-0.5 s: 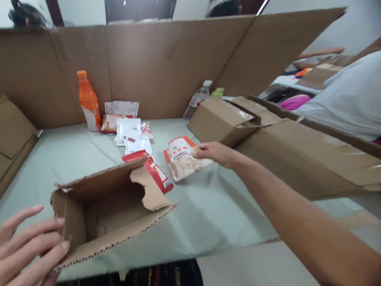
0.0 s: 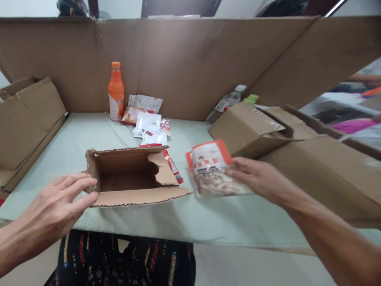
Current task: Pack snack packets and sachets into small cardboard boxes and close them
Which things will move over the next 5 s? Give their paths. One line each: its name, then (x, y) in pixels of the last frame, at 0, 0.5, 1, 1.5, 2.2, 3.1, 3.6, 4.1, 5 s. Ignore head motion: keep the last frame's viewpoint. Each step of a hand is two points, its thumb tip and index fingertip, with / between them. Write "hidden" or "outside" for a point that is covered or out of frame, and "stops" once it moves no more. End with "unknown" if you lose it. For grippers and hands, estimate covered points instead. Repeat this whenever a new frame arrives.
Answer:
small cardboard box with clear tape: (131, 179) (135, 181) (142, 183) (130, 183) (141, 185) (137, 194) (142, 191) (148, 192) (149, 191)
orange and white snack packet: (211, 168) (127, 178) hidden hidden hidden hidden hidden hidden hidden
red snack packet: (171, 164) (171, 164) (171, 164) (164, 155) (155, 163) (137, 178) stops
white sachet: (154, 139) (154, 139) (154, 139) (154, 139) (154, 139) (154, 139) (154, 138) (145, 147) (122, 168)
left hand: (83, 195)/(97, 198) (88, 196)/(97, 199) (121, 206)/(128, 197) (116, 198)/(144, 199) (121, 208)/(137, 209) (121, 220)/(129, 204) (122, 218)/(132, 198) stops
right hand: (221, 170)/(227, 169) (156, 170)/(146, 180) (139, 187)/(132, 189) (173, 159)/(176, 160) unknown

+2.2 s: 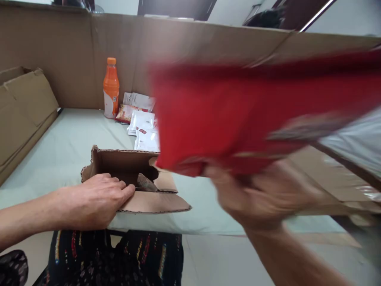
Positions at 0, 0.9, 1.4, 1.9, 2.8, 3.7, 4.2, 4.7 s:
small cardboard box with clear tape: (134, 181) (131, 189) (135, 186) (141, 188) (141, 187) (132, 177) (121, 176) (160, 185)
red snack packet: (148, 160) (131, 174) (131, 174) (131, 174) (131, 174) hidden hidden hidden
white sachet: (147, 141) (147, 141) (147, 137) (138, 145) (117, 164) hidden hidden hidden
left hand: (114, 203)/(130, 203) (114, 214)/(122, 198) (115, 213)/(125, 193) (116, 211)/(128, 190) (113, 212)/(127, 192) (96, 172)/(93, 152) (93, 174)/(99, 162) unknown

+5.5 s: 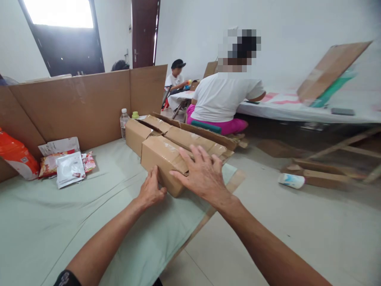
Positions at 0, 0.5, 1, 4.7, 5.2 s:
small cardboard box with clear tape: (173, 163) (169, 171) stops
red and yellow snack packet: (49, 165) (49, 165) (49, 165) (73, 175) (110, 202)
white sachet: (70, 168) (70, 168) hidden (32, 206) (32, 206)
left hand: (170, 187)/(166, 172) (76, 230)/(78, 210) (54, 246)/(53, 231) unknown
right hand: (173, 168)/(177, 152) (130, 204)/(127, 192) unknown

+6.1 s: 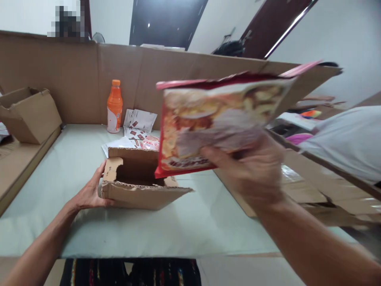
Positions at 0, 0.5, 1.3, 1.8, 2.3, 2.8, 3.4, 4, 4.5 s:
small cardboard box with torn flaps: (142, 181) (142, 186) (149, 187) (146, 185) (147, 184) (148, 184) (139, 186) (142, 193) (143, 195)
red and yellow snack packet: (217, 123) (143, 165) (146, 158) (144, 163) (150, 162) (124, 172) (142, 196) stops
pink snack packet: (151, 144) (151, 144) (151, 144) (151, 144) (151, 144) (151, 144) (151, 144) (141, 161) (129, 180)
left hand: (114, 203)/(106, 160) (114, 205)/(106, 160) (133, 209)/(133, 179) (110, 191)/(103, 190) unknown
right hand: (199, 145)/(209, 140) (164, 165)/(175, 171) (169, 167)/(174, 170) (165, 171)/(174, 173) (172, 165)/(179, 166) (149, 183)/(147, 189) (165, 135)/(171, 143) unknown

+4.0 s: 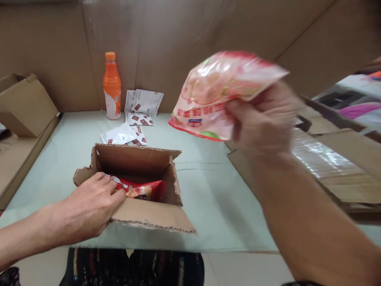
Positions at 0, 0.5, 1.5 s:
pink snack packet: (140, 153) (124, 175) (132, 177)
white sachet: (119, 135) (119, 135) (118, 144)

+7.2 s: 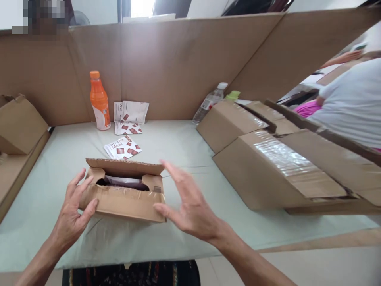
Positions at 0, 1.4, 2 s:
small cardboard box with torn flaps: (126, 189) (175, 160) (199, 123)
left hand: (93, 197)/(94, 178) (146, 161)/(138, 144) (146, 180)/(146, 168)
right hand: (156, 204)/(163, 168) (191, 172)/(193, 153) (199, 130)/(211, 122)

